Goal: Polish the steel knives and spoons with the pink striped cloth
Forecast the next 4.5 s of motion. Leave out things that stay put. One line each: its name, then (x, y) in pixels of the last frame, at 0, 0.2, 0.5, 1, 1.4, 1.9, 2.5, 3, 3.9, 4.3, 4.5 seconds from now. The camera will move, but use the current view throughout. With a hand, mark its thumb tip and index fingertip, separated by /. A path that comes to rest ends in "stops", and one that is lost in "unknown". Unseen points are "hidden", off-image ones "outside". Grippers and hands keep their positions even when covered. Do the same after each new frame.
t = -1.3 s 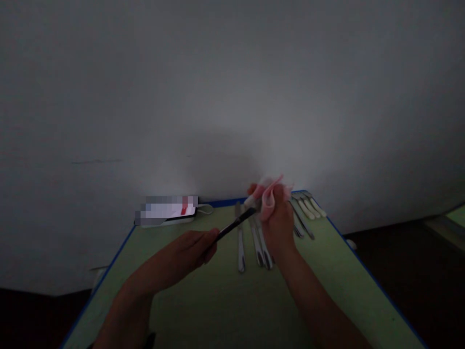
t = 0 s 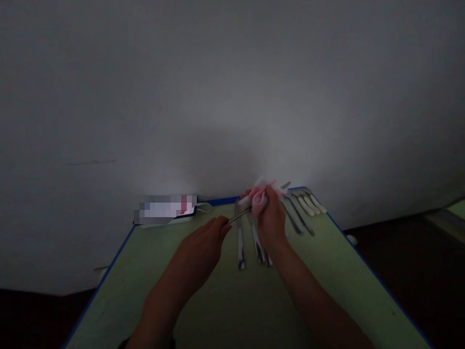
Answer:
steel table knife: (251, 208) (249, 213) (254, 205) (260, 205) (265, 213) (259, 196) (257, 183) (256, 189) (249, 190) (242, 190) (240, 190)
pink striped cloth: (259, 196) (284, 190) (255, 196) (264, 193) (282, 190) (256, 189) (239, 202) (237, 205) (227, 204) (236, 206) (231, 203)
left hand: (230, 229)/(230, 232) (233, 229)/(233, 233) (237, 226)/(238, 234) (242, 229)/(246, 232) (236, 251)/(245, 256) (234, 235)/(234, 248) (230, 230)/(231, 241) (229, 228)/(230, 238) (211, 229)/(217, 240) (220, 232)/(219, 246) (219, 231)/(222, 241)
right hand: (272, 187)/(257, 191) (290, 181)/(276, 182) (269, 184)/(252, 191) (271, 183)/(253, 190) (291, 177)/(276, 180) (259, 188)/(252, 184) (231, 206)/(230, 213) (237, 205)/(234, 229) (215, 219)/(221, 220) (234, 205)/(237, 231) (223, 212)/(225, 222)

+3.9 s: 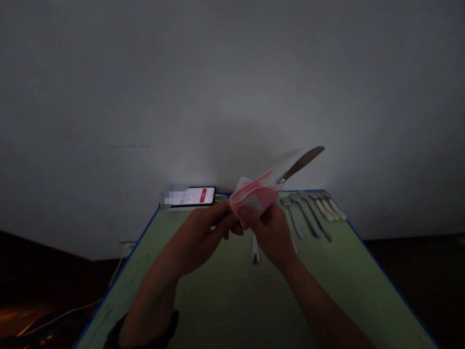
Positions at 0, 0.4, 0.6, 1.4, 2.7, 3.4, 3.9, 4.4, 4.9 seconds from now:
steel table knife: (276, 185) (270, 184) (267, 184) (272, 190) (260, 216) (270, 219) (269, 217) (254, 214) (273, 225)
pink striped cloth: (254, 197) (262, 200) (257, 196) (259, 199) (276, 198) (291, 195) (289, 195) (259, 209) (306, 191)
left hand: (237, 219)/(241, 230) (246, 223)/(244, 236) (245, 221)/(246, 232) (253, 212)/(245, 227) (247, 236)/(244, 248) (252, 244)/(250, 255) (251, 242)/(248, 253) (242, 237)/(244, 233) (255, 245)/(254, 252)
right hand: (242, 209)/(245, 211) (261, 198)/(261, 224) (250, 203)/(249, 214) (262, 200)/(250, 207) (268, 202)/(256, 208) (292, 192)/(275, 199) (293, 190)/(278, 198) (261, 207)/(253, 211) (310, 188)/(289, 192)

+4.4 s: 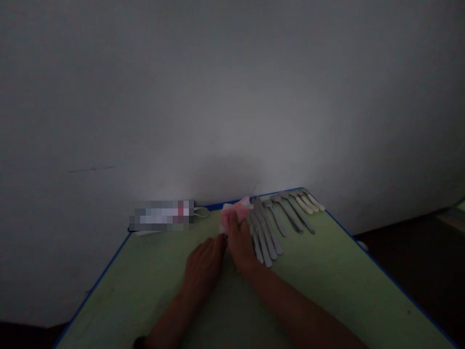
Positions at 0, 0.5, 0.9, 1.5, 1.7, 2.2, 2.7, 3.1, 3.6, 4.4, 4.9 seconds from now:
steel table knife: (234, 222) (253, 229) (240, 222) (255, 231) (254, 230) (243, 225) (229, 238) (198, 217) (191, 236) (187, 244) (185, 246)
pink striped cloth: (235, 213) (280, 189) (248, 204) (283, 187) (279, 190) (243, 197) (213, 227) (220, 231) (219, 249) (211, 240) (208, 255)
left hand: (223, 248)/(226, 244) (234, 252)/(236, 261) (230, 244)/(228, 262) (237, 256)/(234, 280) (237, 257)/(231, 279) (227, 243)/(234, 267) (199, 211)/(200, 228) (157, 204)/(168, 206) (151, 217)/(161, 232) (143, 218)/(148, 246) (146, 220)/(147, 247)
right hand: (236, 210)/(230, 217) (281, 185)/(266, 193) (245, 202)/(237, 208) (284, 181)/(273, 189) (280, 186)/(267, 196) (242, 196)/(237, 214) (212, 228)/(213, 242) (218, 235)/(223, 246) (219, 256)/(237, 261) (213, 228)/(217, 237) (206, 245)/(213, 255)

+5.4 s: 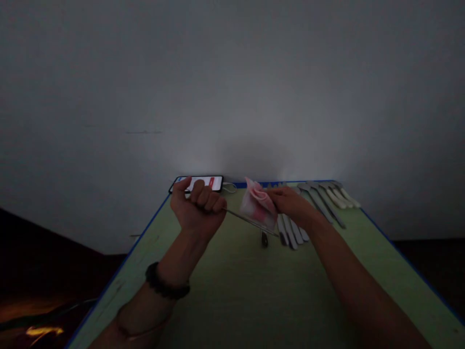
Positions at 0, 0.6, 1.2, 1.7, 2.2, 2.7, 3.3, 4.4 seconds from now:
steel table knife: (227, 210) (225, 208) (221, 205) (214, 205) (227, 206) (229, 210) (222, 206) (241, 203)
pink striped cloth: (258, 205) (254, 210) (237, 219) (256, 223) (273, 225) (271, 227) (266, 227) (292, 191)
left hand: (192, 178)/(191, 202) (190, 176)/(189, 200) (198, 174)/(198, 194) (190, 181)/(184, 200) (201, 184)/(195, 201) (208, 186)/(201, 204) (199, 182)/(193, 197) (237, 194)/(243, 201)
right hand: (260, 192)/(256, 206) (255, 200)/(251, 207) (234, 216)/(240, 221) (247, 219)/(254, 224) (267, 221)/(279, 229) (262, 223)/(275, 232) (259, 220)/(273, 230) (288, 184)/(285, 198)

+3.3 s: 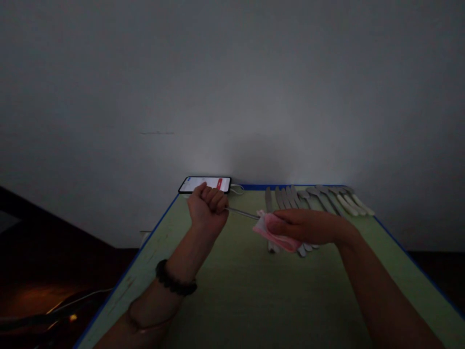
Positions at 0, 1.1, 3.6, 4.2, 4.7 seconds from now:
steel table knife: (231, 208) (250, 206) (274, 205) (267, 205) (274, 212)
pink striped cloth: (276, 233) (304, 196) (280, 189) (264, 198) (284, 187)
left hand: (209, 184)/(203, 199) (246, 197)/(252, 204) (263, 232)/(259, 242) (259, 230)/(255, 243) (263, 228)/(259, 243)
right hand: (269, 225)/(282, 236) (300, 190)/(295, 203) (281, 186)/(265, 196) (271, 190)/(259, 204) (289, 183)/(271, 191)

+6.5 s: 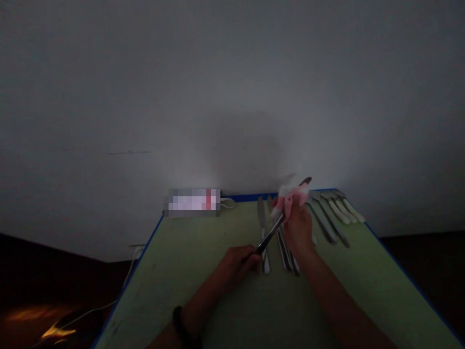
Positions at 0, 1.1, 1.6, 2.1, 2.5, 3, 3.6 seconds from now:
steel table knife: (278, 224) (245, 238) (226, 243) (221, 234) (224, 243) (235, 240) (239, 228)
pink striped cloth: hidden (264, 257) (283, 268) (288, 262) (285, 235) (267, 275) (286, 259)
left hand: (259, 255)/(257, 271) (238, 227)/(249, 231) (225, 243)/(240, 246) (207, 226)/(221, 232) (214, 228)/(225, 241) (227, 230)/(238, 238) (231, 222)/(236, 224)

